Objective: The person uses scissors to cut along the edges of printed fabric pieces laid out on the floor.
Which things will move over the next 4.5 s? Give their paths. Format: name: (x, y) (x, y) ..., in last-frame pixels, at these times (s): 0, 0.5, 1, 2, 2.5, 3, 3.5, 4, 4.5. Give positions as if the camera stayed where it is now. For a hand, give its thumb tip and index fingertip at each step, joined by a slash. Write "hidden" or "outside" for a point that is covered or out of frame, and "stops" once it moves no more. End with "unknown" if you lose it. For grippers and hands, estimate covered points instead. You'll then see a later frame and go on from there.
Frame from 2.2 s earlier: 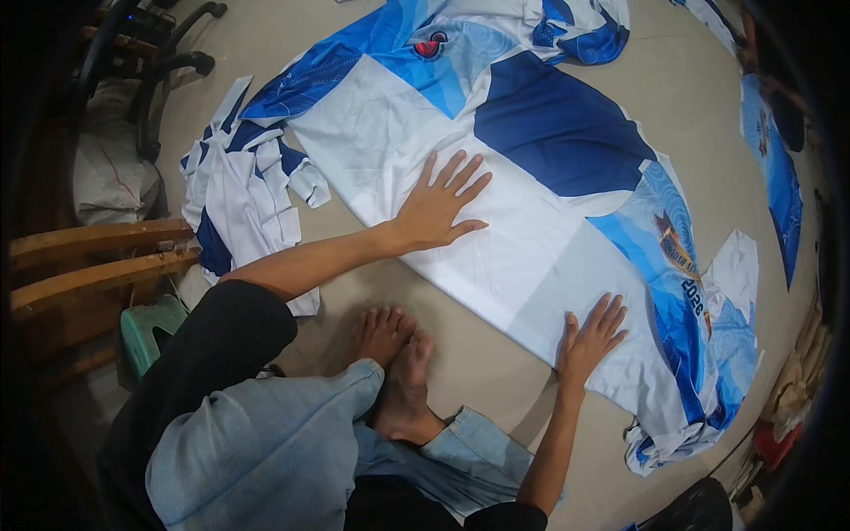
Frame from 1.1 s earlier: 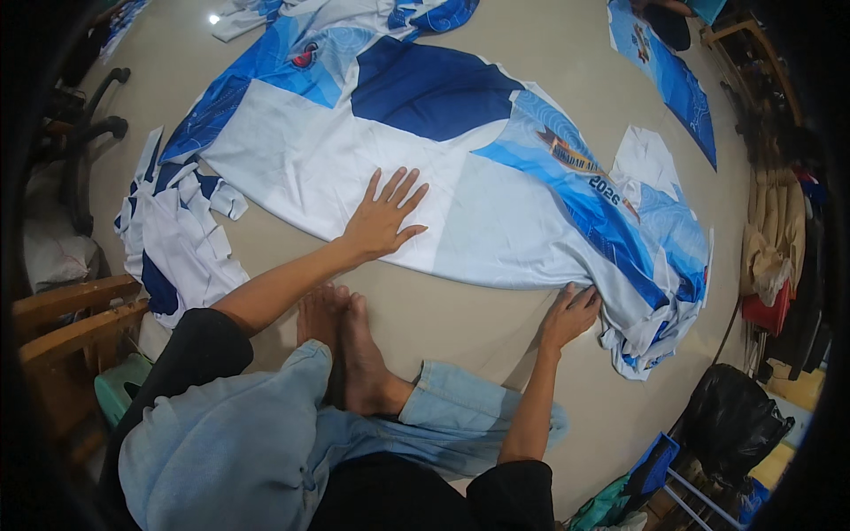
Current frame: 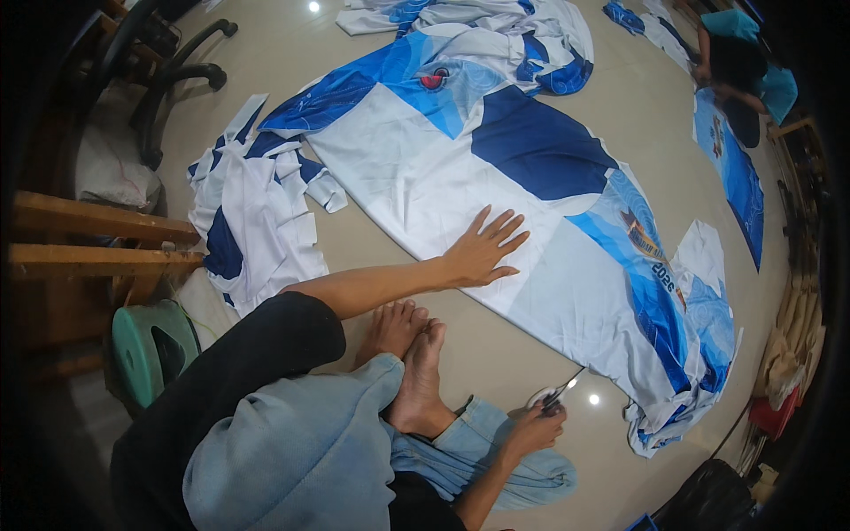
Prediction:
white-handled scissors: (558, 392) (530, 395) (617, 294) (611, 285) (607, 316) (484, 389) (490, 344) (487, 343) (495, 339)
left hand: (515, 272)/(528, 233) (525, 195)/(537, 167) (511, 194)/(523, 159) (491, 192)/(507, 160) (501, 233)/(519, 192) (506, 272)/(518, 226) (506, 282)/(514, 238) (505, 281)/(514, 237) (504, 274)/(513, 235)
right hand: (540, 407)/(566, 408) (486, 410)/(514, 377) (599, 296)/(630, 290) (592, 293)/(625, 280) (580, 324)/(610, 314) (490, 403)/(484, 379) (480, 353)/(482, 339) (476, 350)/(471, 347) (484, 345)/(485, 335)

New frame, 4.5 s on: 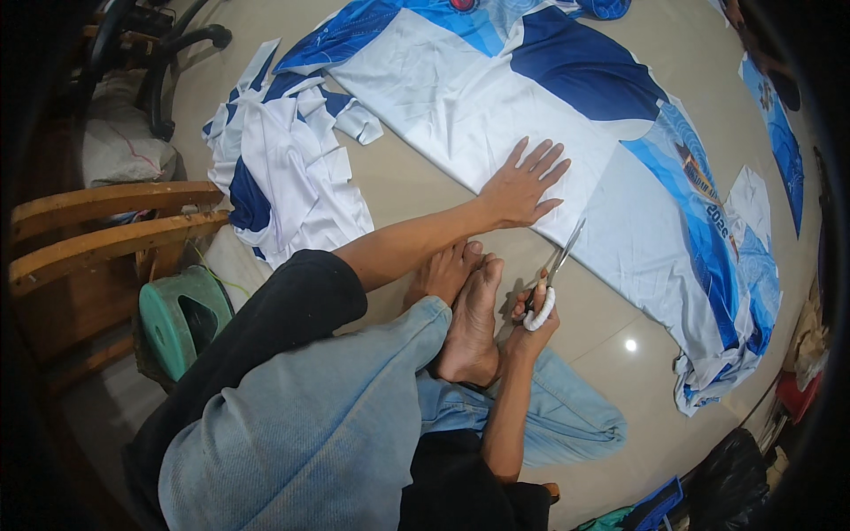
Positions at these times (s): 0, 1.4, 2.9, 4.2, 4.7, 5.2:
white-handled scissors: (551, 276) (562, 251) (583, 213) (601, 184) (620, 239) (640, 285)
right hand: (540, 283)/(540, 272) (554, 250)/(546, 258) (576, 212)/(567, 217) (592, 179)/(587, 182) (599, 242)/(615, 234) (624, 292)/(649, 283)

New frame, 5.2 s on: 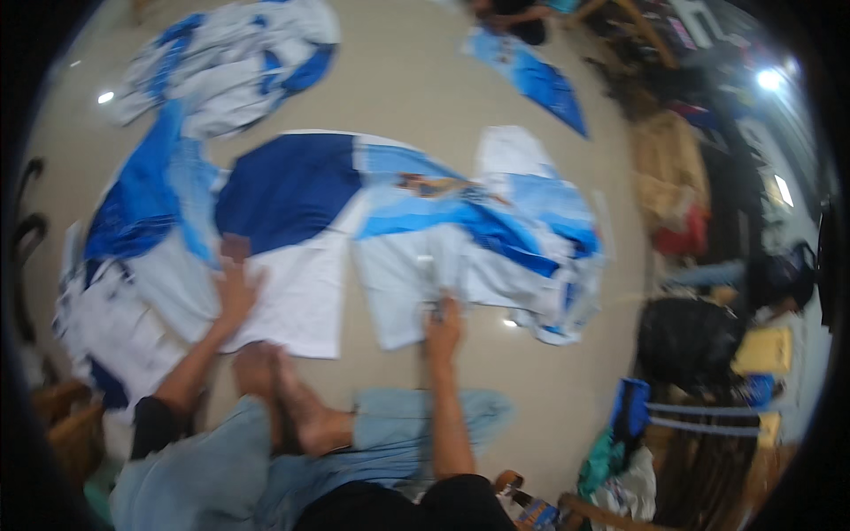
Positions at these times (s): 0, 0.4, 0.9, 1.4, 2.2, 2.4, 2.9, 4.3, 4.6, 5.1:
white-handled scissors: (440, 299) (423, 348) (363, 327) (361, 318) (379, 315) (380, 302) (382, 303) (386, 291) (422, 316) (442, 336)
blue and white printed fabric sheet: (305, 226) (286, 255) (284, 262) hidden hidden hidden (288, 258) hidden hidden (282, 259)
left hand: (261, 272)/(240, 242) (333, 277)/(322, 229) (343, 287)/(325, 233) unknown
right hand: (429, 312)/(446, 293) (409, 351)/(420, 335) (367, 328)/(359, 316) (359, 317)/(355, 307) (375, 321)/(371, 313) (376, 307)/(371, 302) (373, 309)/(373, 304) (380, 300)/(377, 295) (413, 315)/(423, 298) (430, 348)/(451, 333)

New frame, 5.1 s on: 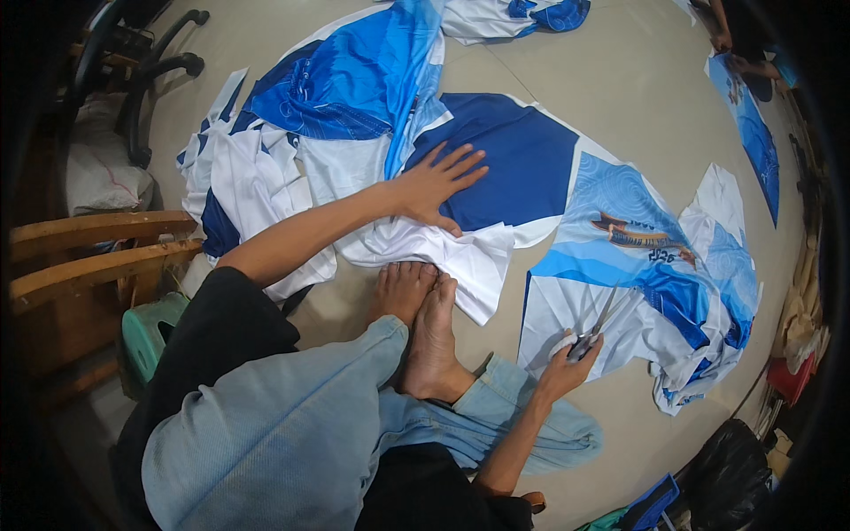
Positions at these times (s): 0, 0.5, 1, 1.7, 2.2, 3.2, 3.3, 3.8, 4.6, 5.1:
white-handled scissors: (591, 335) (529, 299) (536, 291) (546, 267) (549, 267) (562, 233) (561, 229) (566, 214) (571, 190) (573, 183)
blue and white printed fabric sheet: (471, 179) (460, 184) hidden hidden hidden (457, 182) (455, 181) hidden hidden (457, 180)
left hand: (461, 236)/(485, 168) (521, 205)/(513, 146) unknown
right hand: (575, 341)/(601, 335) (524, 309)/(519, 296) (533, 302)/(528, 287) (536, 275)/(535, 263) (539, 276)/(538, 266) (555, 238)/(549, 232) (553, 236)/(549, 230) (561, 219)/(555, 214) (569, 194)/(560, 195) (568, 186)/(560, 187)

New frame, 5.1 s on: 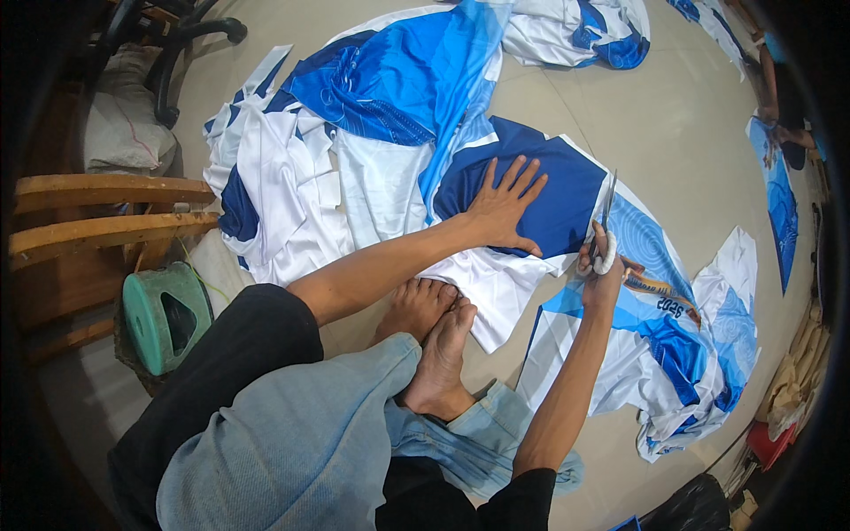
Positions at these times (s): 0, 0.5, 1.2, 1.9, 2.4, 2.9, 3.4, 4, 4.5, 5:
white-handled scissors: (604, 227) (641, 270) (575, 253) (494, 236) (680, 314) (672, 288) (669, 278) (613, 465) (641, 408) (655, 320)
blue and white printed fabric sheet: (491, 202) (471, 168) (442, 126) (432, 138) (544, 158) (561, 165) (557, 166) (544, 232) (559, 230) (545, 205)
blue and white fabric piece with year logo: hidden (657, 327) (723, 317) (711, 360) stops
right hand: (600, 229)/(591, 228) (617, 263)/(639, 264) (588, 344)/(610, 337) (492, 269)/(514, 239) (658, 319)/(681, 317) (655, 302)/(682, 292) (659, 301)/(677, 281) (596, 460)/(626, 450) (621, 415)/(642, 401) (645, 333)/(661, 321)

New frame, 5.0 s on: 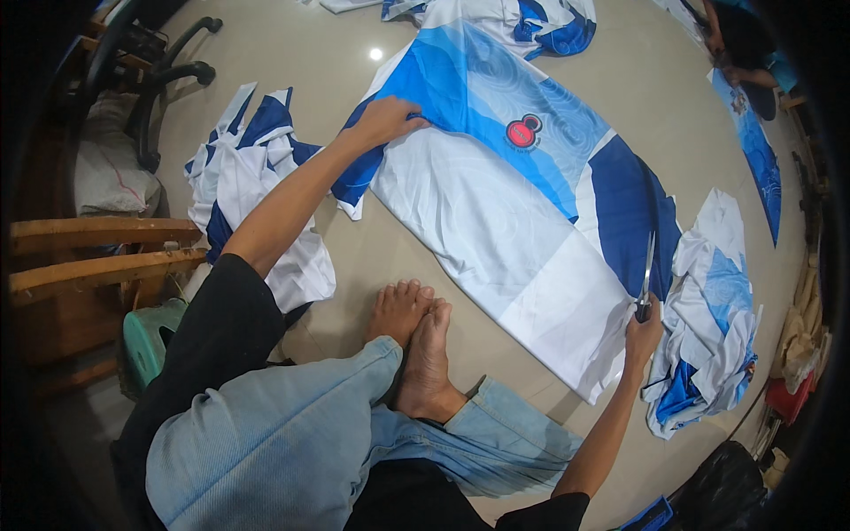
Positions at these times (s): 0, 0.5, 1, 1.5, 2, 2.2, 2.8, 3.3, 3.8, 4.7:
white-handled scissors: (644, 295) (647, 290) (647, 284) (651, 291) (655, 292) (655, 294) (481, 387) (494, 355) (494, 353) (503, 341)
left hand: (429, 125)/(419, 117) (443, 146)/(448, 106) (445, 185)/(448, 144) (466, 149)/(467, 142) (473, 146)/(471, 140) (475, 146)/(475, 138) (523, 283)/(543, 244) unknown
right hand: (636, 309)/(650, 294) (627, 296)/(654, 290) (630, 295)/(658, 282) (639, 315)/(659, 294) (641, 315)/(662, 296) (643, 312)/(664, 294) (486, 400)/(481, 377) (485, 363)/(489, 346) (485, 360)/(489, 345) (493, 348)/(497, 334)

